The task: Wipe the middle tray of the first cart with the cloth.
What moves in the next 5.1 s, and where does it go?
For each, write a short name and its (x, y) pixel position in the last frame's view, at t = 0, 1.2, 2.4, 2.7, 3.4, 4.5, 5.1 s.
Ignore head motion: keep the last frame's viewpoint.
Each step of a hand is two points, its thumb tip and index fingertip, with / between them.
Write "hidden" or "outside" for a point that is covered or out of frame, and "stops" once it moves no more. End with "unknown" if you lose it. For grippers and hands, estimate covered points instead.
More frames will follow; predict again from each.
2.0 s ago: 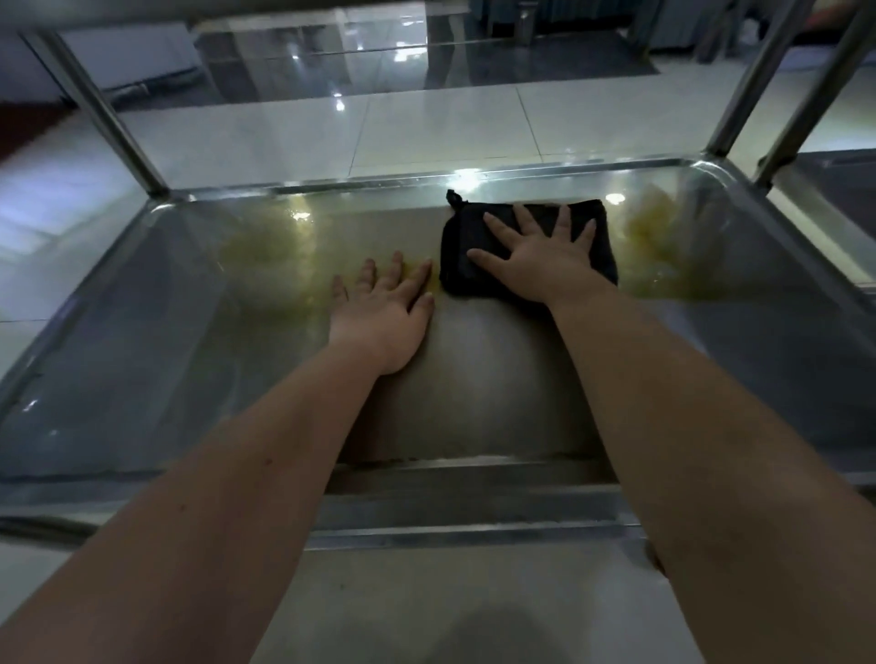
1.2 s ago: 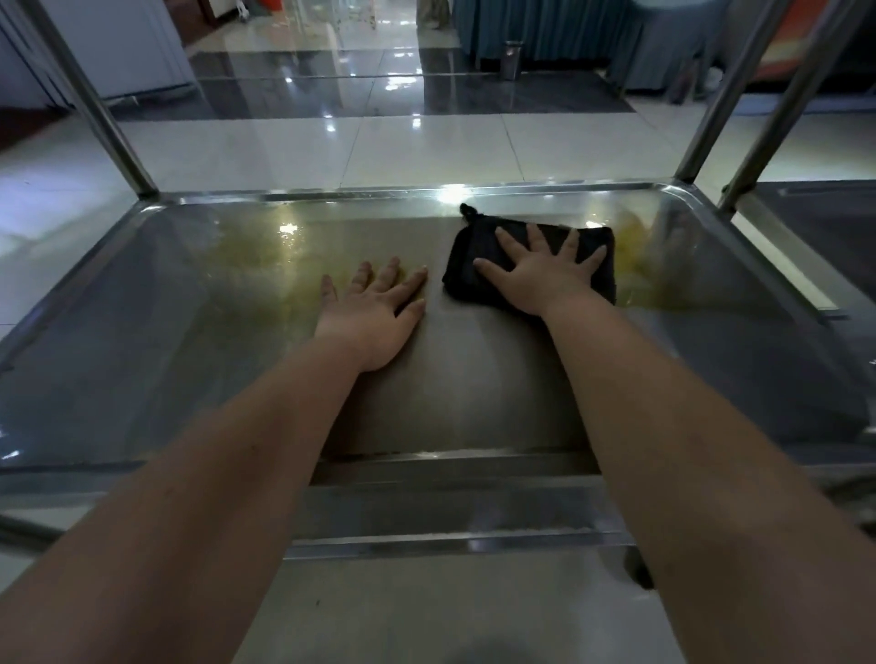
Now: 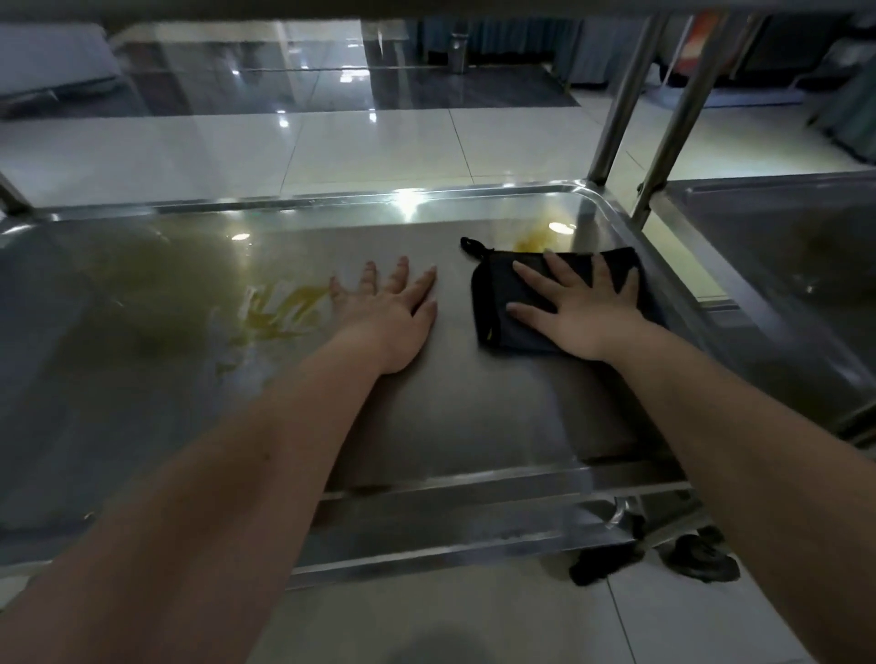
dark folded cloth: (564, 301) (608, 280) (483, 408) (360, 398) (347, 305) (234, 402) (256, 303)
left hand: (434, 296)/(431, 261) (441, 289)/(439, 255) (232, 339)/(244, 301) (221, 329)/(237, 298) (402, 310)/(380, 266) (293, 410)/(282, 337) (302, 310)/(297, 266)
right hand: (511, 306)/(518, 262) (552, 275)/(575, 245) (402, 417)/(434, 345) (277, 412)/(314, 346) (442, 328)/(443, 292) (370, 332)/(381, 294) (355, 344)/(377, 294)

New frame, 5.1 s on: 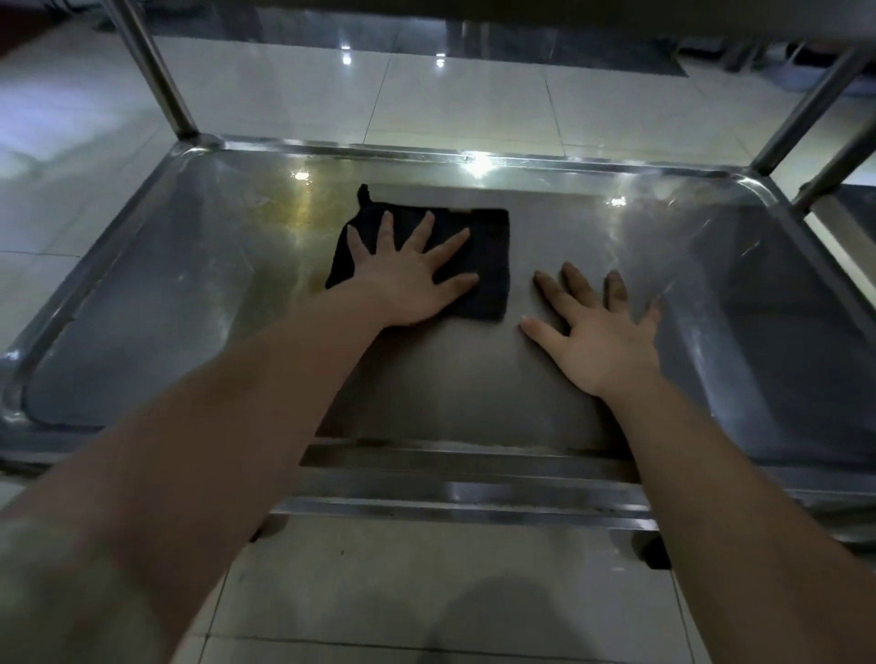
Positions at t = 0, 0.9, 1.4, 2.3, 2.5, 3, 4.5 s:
dark folded cloth: (424, 261) (422, 376) (338, 366) (354, 379) (357, 378) (194, 362) (204, 368)
left hand: (475, 276)/(463, 230) (513, 408)/(476, 320) (433, 389)/(393, 309) (446, 404)/(415, 323) (450, 402)/(415, 319) (282, 374)/(264, 297) (278, 388)/(273, 305)
right hand: (525, 317)/(540, 269) (530, 310)/(542, 268) (637, 358)/(641, 310) (616, 348)/(632, 306) (469, 325)/(476, 282) (418, 345)/(442, 293) (362, 308)/(383, 264)

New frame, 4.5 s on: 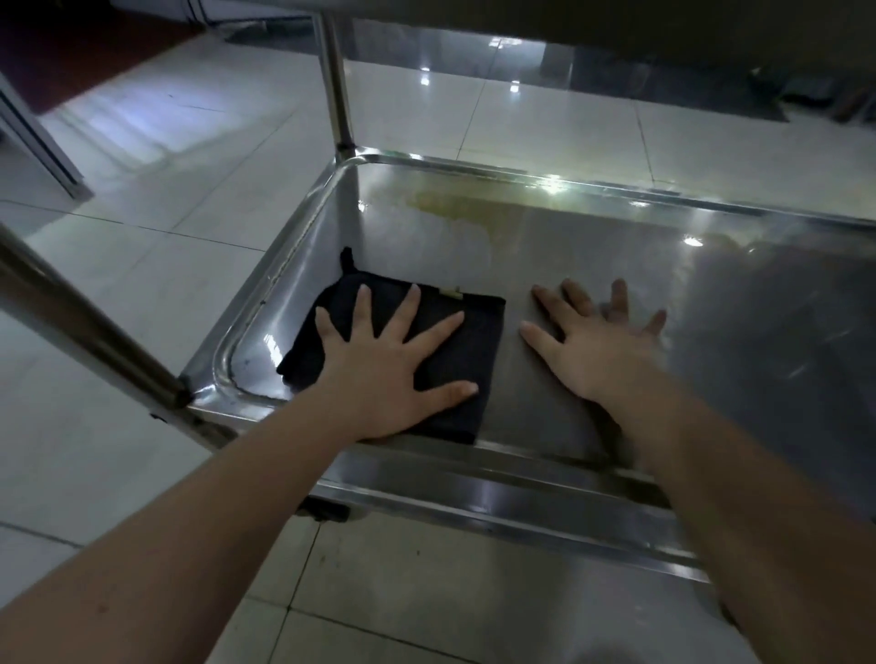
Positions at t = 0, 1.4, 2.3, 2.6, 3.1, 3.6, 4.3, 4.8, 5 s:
dark folded cloth: (400, 356) (457, 313) (359, 346) (347, 362) (343, 307) (383, 225) (359, 269) (337, 321) (327, 375)
left hand: (472, 384)/(458, 307) (532, 341)/(516, 275) (425, 370)/(412, 302) (419, 386)/(403, 312) (416, 328)/(400, 265) (445, 241)/(431, 198) (428, 286)/(410, 232) (411, 343)/(397, 276) (403, 408)/(388, 326)
right hand: (526, 319)/(541, 280) (566, 310)/(581, 270) (568, 306)/(591, 272) (453, 308)/(466, 270) (456, 313)/(470, 270) (454, 312)/(471, 267) (450, 326)/(465, 278) (449, 321)/(469, 276) (475, 335)/(485, 266)

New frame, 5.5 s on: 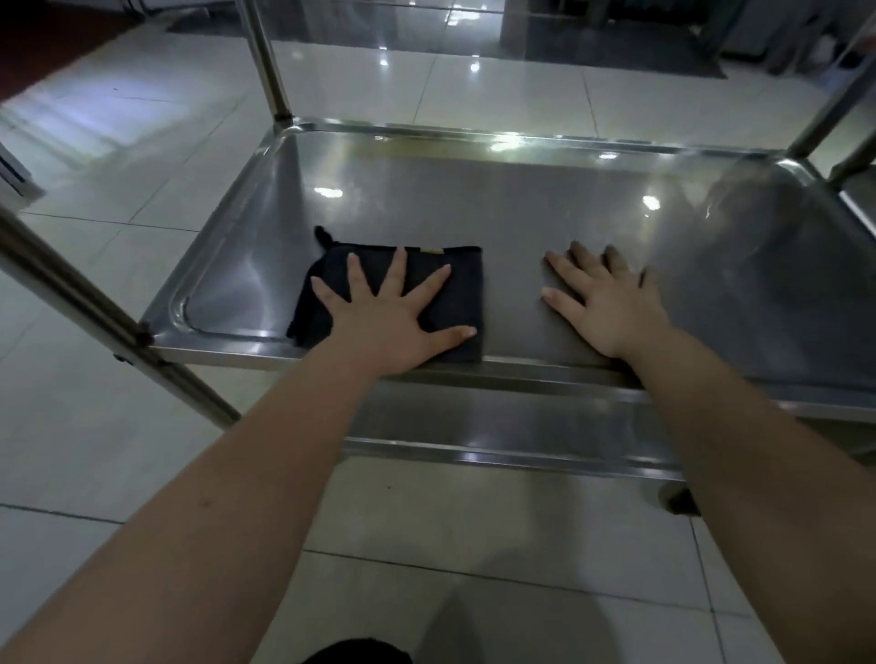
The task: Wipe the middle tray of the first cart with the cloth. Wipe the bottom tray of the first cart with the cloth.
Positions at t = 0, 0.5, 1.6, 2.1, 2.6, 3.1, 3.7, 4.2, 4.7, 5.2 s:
dark folded cloth: (393, 301) (453, 303) (822, 326) (668, 330) outside (609, 332) (610, 331) (731, 379) (639, 545) (620, 421)
left hand: (475, 329)/(446, 263) (540, 333)/(500, 266) (535, 281)/(532, 245) (524, 286)/(530, 251) (523, 290)/(528, 258) (511, 270)/(513, 229) (591, 387)/(579, 324) (664, 315)/(698, 286) (604, 528)/(609, 503) (593, 452)/(608, 430)
right hand: (547, 289)/(552, 253) (670, 305)/(678, 268) (747, 309)/(755, 270) (589, 338)/(587, 287) (787, 311)/(804, 278) (533, 332)/(546, 281) (637, 357)/(636, 333) (848, 304)/(831, 286) (684, 532)/(676, 515) (656, 457)/(654, 447)

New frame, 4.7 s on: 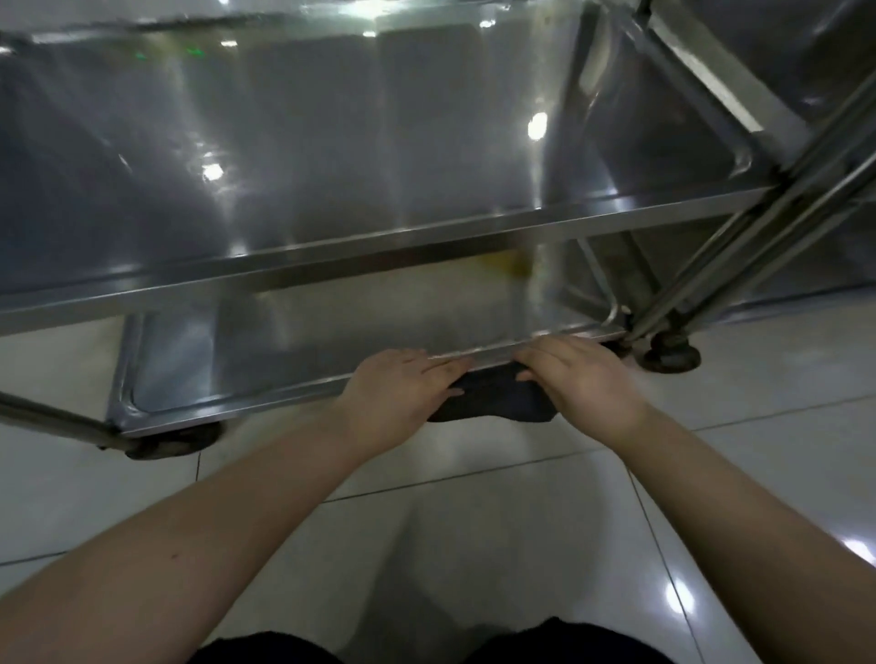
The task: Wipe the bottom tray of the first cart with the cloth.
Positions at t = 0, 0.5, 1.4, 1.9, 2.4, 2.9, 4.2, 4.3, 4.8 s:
dark folded cloth: (490, 392) (482, 293) (480, 290) (485, 324) (458, 263) (511, 304) (553, 304) (553, 303) (523, 238)
left hand: (455, 386)/(459, 364) (464, 330)/(475, 306) (413, 313)/(402, 284) (411, 312)/(403, 284) (409, 311)/(398, 282) (412, 312)/(405, 284) (436, 291)/(426, 266) stops
right hand: (522, 365)/(521, 354) (521, 318)/(520, 309) (444, 293)/(454, 260) (450, 338)/(454, 302) (421, 272)/(429, 241) (479, 313)/(483, 277) (521, 309)/(529, 276) (519, 310)/(527, 278) (486, 242)/(498, 216)

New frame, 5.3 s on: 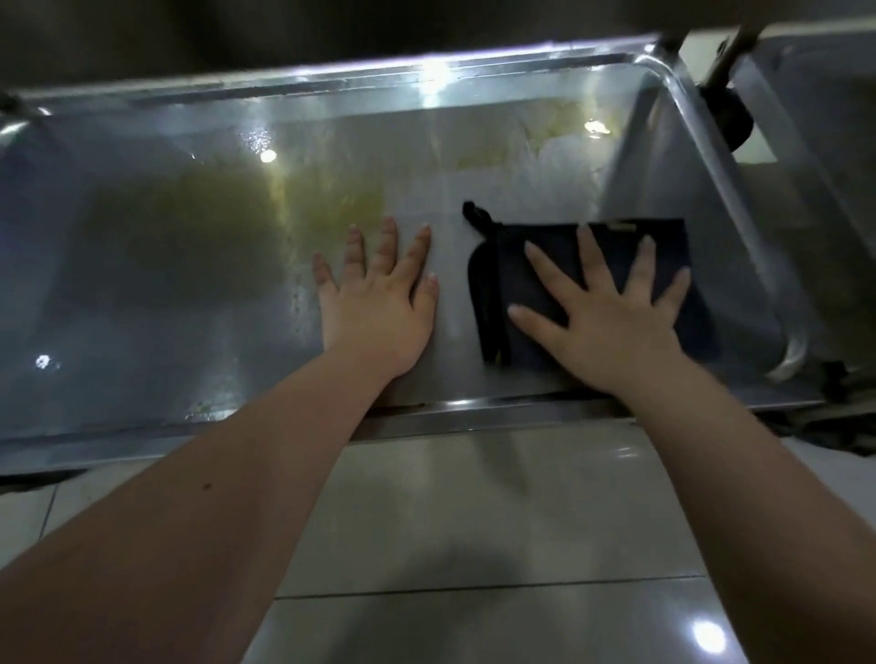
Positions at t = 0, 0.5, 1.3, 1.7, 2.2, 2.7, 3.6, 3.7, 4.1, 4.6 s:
dark folded cloth: (589, 294) (540, 298) (418, 233) (415, 298) (388, 213) (399, 319) (373, 339) (375, 337) (252, 290) (207, 360)
left hand: (430, 272)/(421, 222) (426, 271)/(424, 222) (283, 300)/(284, 250) (284, 295)/(283, 242) (275, 294)/(262, 242) (272, 292)/(261, 239) (327, 283)/(323, 237) (410, 323)/(408, 263) (299, 287)/(279, 229) (270, 380)/(244, 290)
right hand: (518, 304)/(540, 238) (459, 305)/(491, 242) (341, 246)/(369, 191) (334, 317)/(365, 250) (312, 226)/(342, 174) (326, 334)/(351, 264) (408, 305)/(425, 244) (438, 313)/(460, 261) (403, 347)/(426, 283) (325, 306)/(339, 256)

